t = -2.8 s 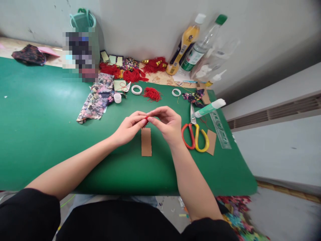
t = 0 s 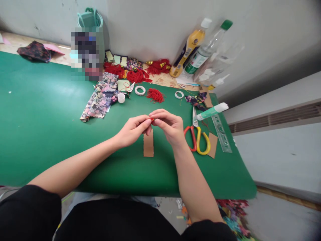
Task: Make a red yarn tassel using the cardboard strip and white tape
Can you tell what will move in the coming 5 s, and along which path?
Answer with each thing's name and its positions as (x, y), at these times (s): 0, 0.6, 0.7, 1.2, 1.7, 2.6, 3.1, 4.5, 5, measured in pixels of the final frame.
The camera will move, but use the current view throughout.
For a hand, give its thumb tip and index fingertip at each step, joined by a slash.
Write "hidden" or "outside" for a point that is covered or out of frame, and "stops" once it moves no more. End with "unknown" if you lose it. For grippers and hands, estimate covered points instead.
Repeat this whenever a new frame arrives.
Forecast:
left hand: (155, 119)/(151, 130) (155, 118)/(151, 126) (153, 118)/(152, 125) (155, 117)/(150, 128) (154, 117)/(151, 128) (155, 120)/(152, 127) (150, 121)/(149, 120) (149, 121)/(147, 121) (150, 118)/(150, 114)

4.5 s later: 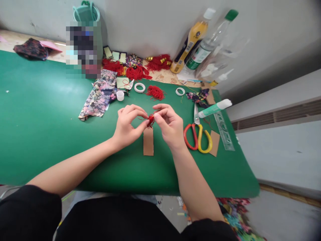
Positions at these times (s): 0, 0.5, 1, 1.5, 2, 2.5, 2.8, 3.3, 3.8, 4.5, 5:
left hand: (149, 119)/(147, 120) (149, 116)/(150, 112) (152, 119)/(153, 115) (152, 118)/(147, 119) (152, 120)/(149, 119) (153, 118)/(149, 117) (154, 115)/(150, 118) (153, 115)/(149, 118) (149, 119)/(150, 121) (155, 116)/(148, 119) (152, 120)/(150, 122)
right hand: (154, 114)/(155, 119) (153, 114)/(153, 118) (150, 114)/(150, 118) (152, 113)/(149, 117) (154, 114)/(151, 118) (153, 113)/(151, 118) (153, 113)/(151, 116) (153, 114)/(152, 113) (150, 119)/(152, 116) (152, 116)/(153, 117) (153, 117)/(154, 119)

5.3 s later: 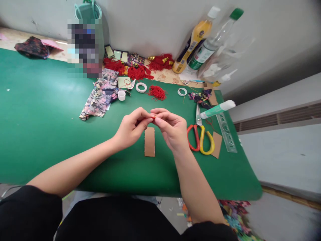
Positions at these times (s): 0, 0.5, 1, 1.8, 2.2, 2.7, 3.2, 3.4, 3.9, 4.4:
left hand: (153, 119)/(151, 121) (154, 121)/(153, 122) (156, 115)/(150, 118) (156, 115)/(150, 118) (156, 117)/(150, 118) (157, 116)/(151, 119) (155, 115)/(151, 118) (155, 115)/(150, 117) (155, 115)/(151, 117) (157, 117)/(152, 114)
right hand: (155, 119)/(156, 119) (154, 118)/(156, 120) (157, 115)/(157, 118) (156, 115)/(156, 117) (155, 116)/(156, 117) (154, 118)/(155, 118) (160, 116)/(161, 116) (175, 110)/(176, 110) (158, 116)/(157, 115) (154, 117)/(155, 118)

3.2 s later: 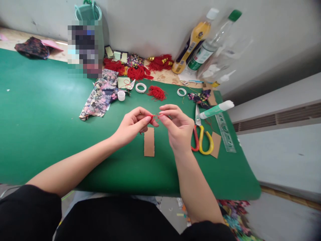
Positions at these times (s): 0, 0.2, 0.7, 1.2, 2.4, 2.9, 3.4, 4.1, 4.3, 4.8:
small red yarn tassel: (151, 118) (150, 118) (151, 118) (152, 119) (149, 126) (152, 122) (152, 122) (151, 119) stops
left hand: (155, 116)/(151, 119) (155, 115)/(149, 117) (155, 115)/(150, 117) (157, 117)/(152, 114) (156, 117)/(161, 114) (158, 119)/(158, 126) (158, 119)/(153, 128) (155, 117)/(146, 126) (155, 117)/(149, 127) (157, 118)/(149, 128)
right hand: (159, 116)/(160, 116) (175, 110)/(175, 110) (158, 116)/(157, 115) (154, 117)/(155, 118) (153, 117)/(152, 120) (158, 114)/(155, 119) (156, 114)/(153, 121) (155, 116)/(153, 116) (151, 120)/(152, 116) (151, 120)/(154, 117)

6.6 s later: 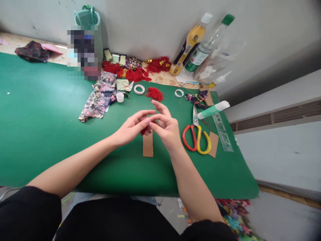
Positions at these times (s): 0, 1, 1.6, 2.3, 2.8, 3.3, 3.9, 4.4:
small red yarn tassel: (145, 128) (150, 121) (148, 122) (146, 119) (142, 116) (143, 118) (144, 117) (147, 120)
left hand: (152, 118)/(157, 114) (156, 119)/(151, 128) (156, 118)/(150, 126) (149, 117)/(148, 124) (146, 115)/(145, 121) (147, 116)/(146, 122) (148, 115)/(146, 120) (152, 120)/(149, 126)
right hand: (146, 122)/(147, 122) (151, 119)/(152, 118) (149, 118)/(151, 117) (155, 113)/(153, 112) (156, 119)/(156, 118) (158, 111)/(158, 112) (156, 115)/(155, 117) (151, 117)/(151, 119)

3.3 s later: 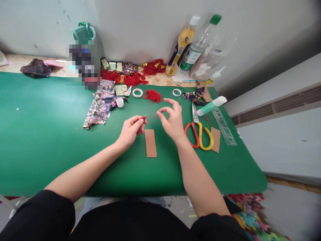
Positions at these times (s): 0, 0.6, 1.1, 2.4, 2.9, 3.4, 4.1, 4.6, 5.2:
small red yarn tassel: (144, 120) (144, 120) (148, 123) (146, 120) (141, 120) (146, 119) (147, 119) (146, 122) (145, 129)
left hand: (147, 119)/(147, 124) (148, 118)/(147, 122) (152, 122)/(150, 128) (148, 119)/(149, 124) (145, 116)/(145, 122) (149, 119)/(148, 124) (150, 120)/(150, 122) (150, 123)/(149, 121) (153, 123)/(157, 114)
right hand: (158, 112)/(157, 114) (155, 117)/(155, 119) (151, 119)/(151, 121) (153, 118)/(151, 117) (150, 120)/(149, 117) (148, 120)/(147, 115) (147, 120)/(146, 117) (149, 118)/(148, 118) (147, 121)/(145, 121)

